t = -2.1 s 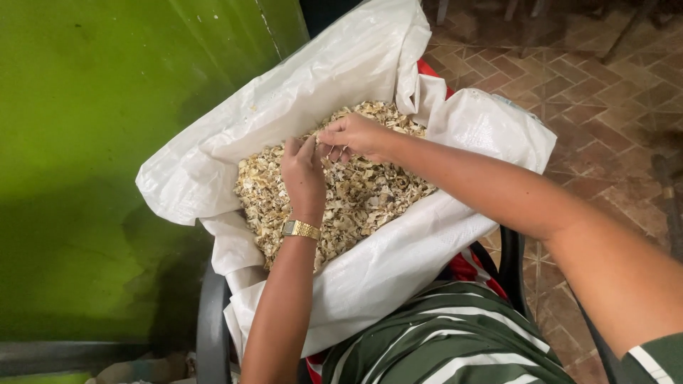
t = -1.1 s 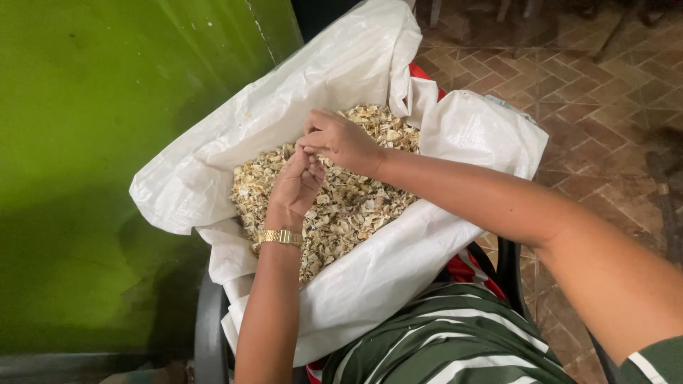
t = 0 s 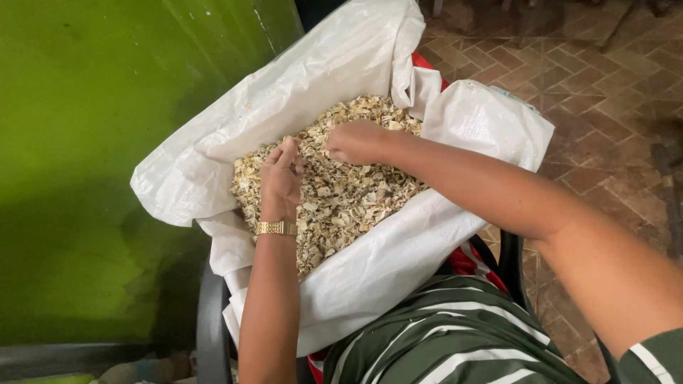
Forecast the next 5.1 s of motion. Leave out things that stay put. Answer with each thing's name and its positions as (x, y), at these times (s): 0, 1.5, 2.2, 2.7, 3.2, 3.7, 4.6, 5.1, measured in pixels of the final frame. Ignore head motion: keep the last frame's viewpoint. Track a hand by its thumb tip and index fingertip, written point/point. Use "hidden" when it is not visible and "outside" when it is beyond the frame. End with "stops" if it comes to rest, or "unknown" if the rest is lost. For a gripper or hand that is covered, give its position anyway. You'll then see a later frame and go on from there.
left hand: (289, 138)/(298, 144) (334, 143)/(325, 145) (305, 140)/(323, 154) (311, 140)/(316, 154) (299, 135)/(312, 149) (299, 132)/(321, 146) (296, 138)/(312, 158) (303, 140)/(315, 152)
right hand: (331, 159)/(348, 160) (307, 133)/(326, 143) (310, 144)/(319, 143) (305, 149)/(310, 144) (302, 148)/(311, 146) (309, 139)/(317, 137) (393, 178)/(388, 170) (336, 147)/(336, 144)

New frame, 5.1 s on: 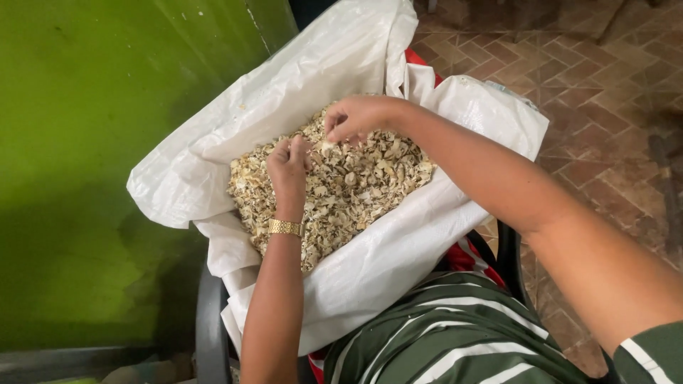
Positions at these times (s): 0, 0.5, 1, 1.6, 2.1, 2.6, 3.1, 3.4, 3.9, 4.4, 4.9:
small dried beige flake: (329, 145) (319, 133) (315, 137) (310, 135) (310, 137) (302, 137) (307, 133) (302, 135) hidden hidden hidden
left hand: (297, 138)/(310, 149) (317, 140)/(314, 136) (312, 143)/(319, 152) (313, 139)/(310, 130) (323, 142)/(307, 126) (303, 138)/(302, 129) (323, 138)/(320, 136) (304, 139)/(308, 143) (295, 131)/(320, 142) (299, 135)/(306, 144) (296, 139)/(309, 159)
right hand: (330, 144)/(330, 142) (326, 130)/(324, 131) (319, 137)/(321, 136) (316, 139)/(315, 137) (314, 133)/(313, 138) (304, 142)/(300, 135) (305, 132)/(314, 131) (299, 148)/(296, 138) (305, 133)/(316, 130) (297, 129)/(307, 133) (357, 196)/(349, 185)

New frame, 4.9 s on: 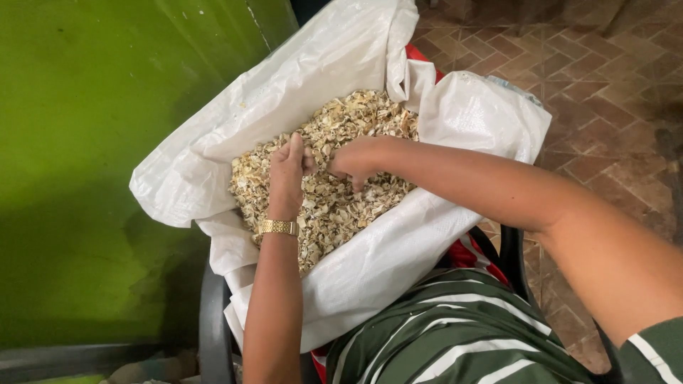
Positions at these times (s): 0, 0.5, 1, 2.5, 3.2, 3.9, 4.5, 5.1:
left hand: (296, 136)/(309, 157) (301, 138)/(303, 153) (315, 145)/(313, 144) (293, 137)/(298, 149) (290, 143)/(305, 155) (310, 142)/(309, 138) (321, 135)/(313, 127) (304, 134)/(321, 139)
right hand: (357, 193)/(350, 182) (323, 148)/(335, 143) (325, 144)/(320, 144) (348, 180)/(350, 170) (337, 170)/(343, 172) (338, 174)/(348, 167) (318, 133)/(316, 143) (308, 130)/(317, 134)

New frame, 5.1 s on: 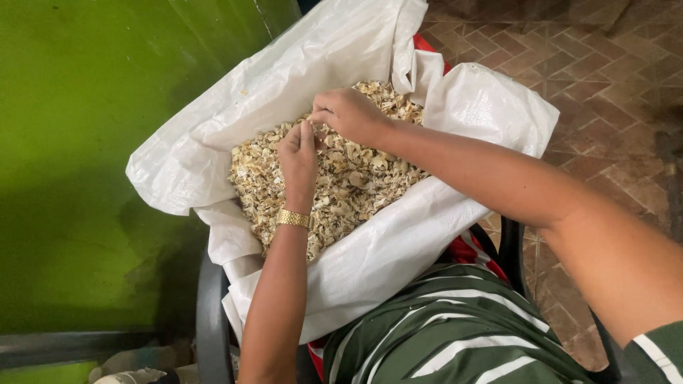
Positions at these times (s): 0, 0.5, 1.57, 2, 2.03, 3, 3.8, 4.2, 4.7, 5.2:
left hand: (306, 124)/(323, 130) (300, 129)/(314, 137) (286, 131)/(302, 131) (334, 135)/(316, 138) (331, 134)/(315, 140) (294, 115)/(322, 132) (308, 129)/(321, 139) (299, 121)/(327, 137) (302, 121)/(329, 134) (260, 120)/(278, 140)
right hand: (311, 120)/(319, 124) (311, 125)/(298, 121) (327, 126)/(325, 117) (313, 124)/(322, 135) (314, 124)/(322, 135) (311, 133)/(319, 130) (312, 124)/(318, 129) (309, 128)/(319, 131) (306, 127)/(320, 130) (318, 196)/(312, 182)

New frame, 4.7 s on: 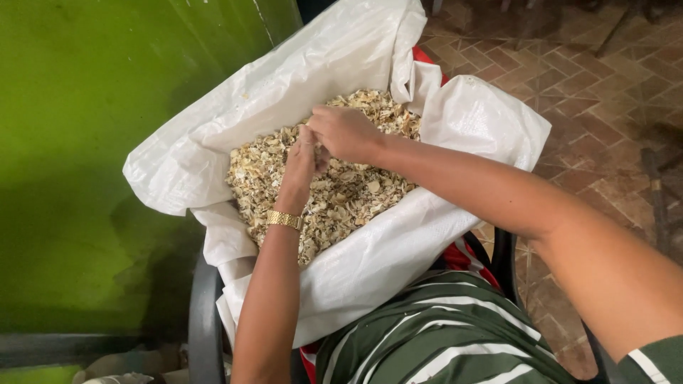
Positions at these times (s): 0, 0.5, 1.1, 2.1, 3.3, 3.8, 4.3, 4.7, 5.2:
left hand: (305, 129)/(331, 142) (263, 126)/(281, 147) (266, 128)/(278, 138) (279, 128)/(285, 151) (274, 135)/(290, 139) (325, 160)/(307, 135) (320, 160)/(308, 123) (356, 151)/(346, 135) (300, 135)/(308, 147)
right hand: (309, 135)/(322, 139) (318, 203)/(312, 189) (334, 182)/(327, 149) (375, 134)/(388, 129) (344, 118)/(327, 97) (325, 174)/(323, 143) (319, 121)/(332, 105) (317, 88)/(326, 106) (304, 156)/(301, 137)

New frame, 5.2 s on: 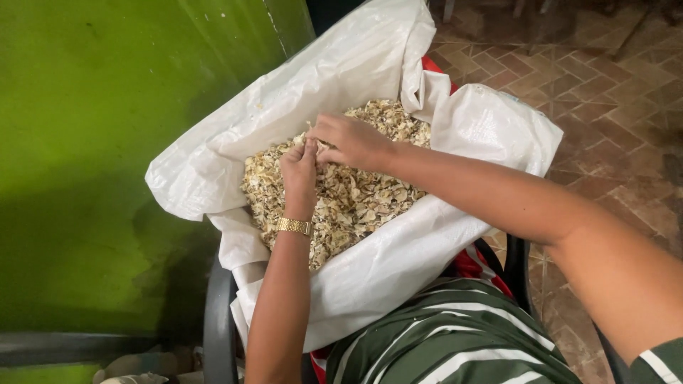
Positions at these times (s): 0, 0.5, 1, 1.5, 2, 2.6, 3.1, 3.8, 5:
left hand: (310, 142)/(318, 154) (323, 143)/(328, 143) (306, 135)/(319, 155) (302, 132)/(325, 156) (287, 139)/(291, 145) (318, 138)/(311, 145) (302, 132)/(307, 152) (330, 141)/(333, 139) (322, 163)/(317, 163)
right hand: (314, 162)/(311, 144) (322, 137)/(328, 142) (319, 145)/(315, 138) (314, 143)/(331, 148) (316, 160)/(313, 154) (365, 124)/(340, 120) (350, 133)/(322, 116) (380, 152)/(386, 158) (351, 158)/(334, 139)

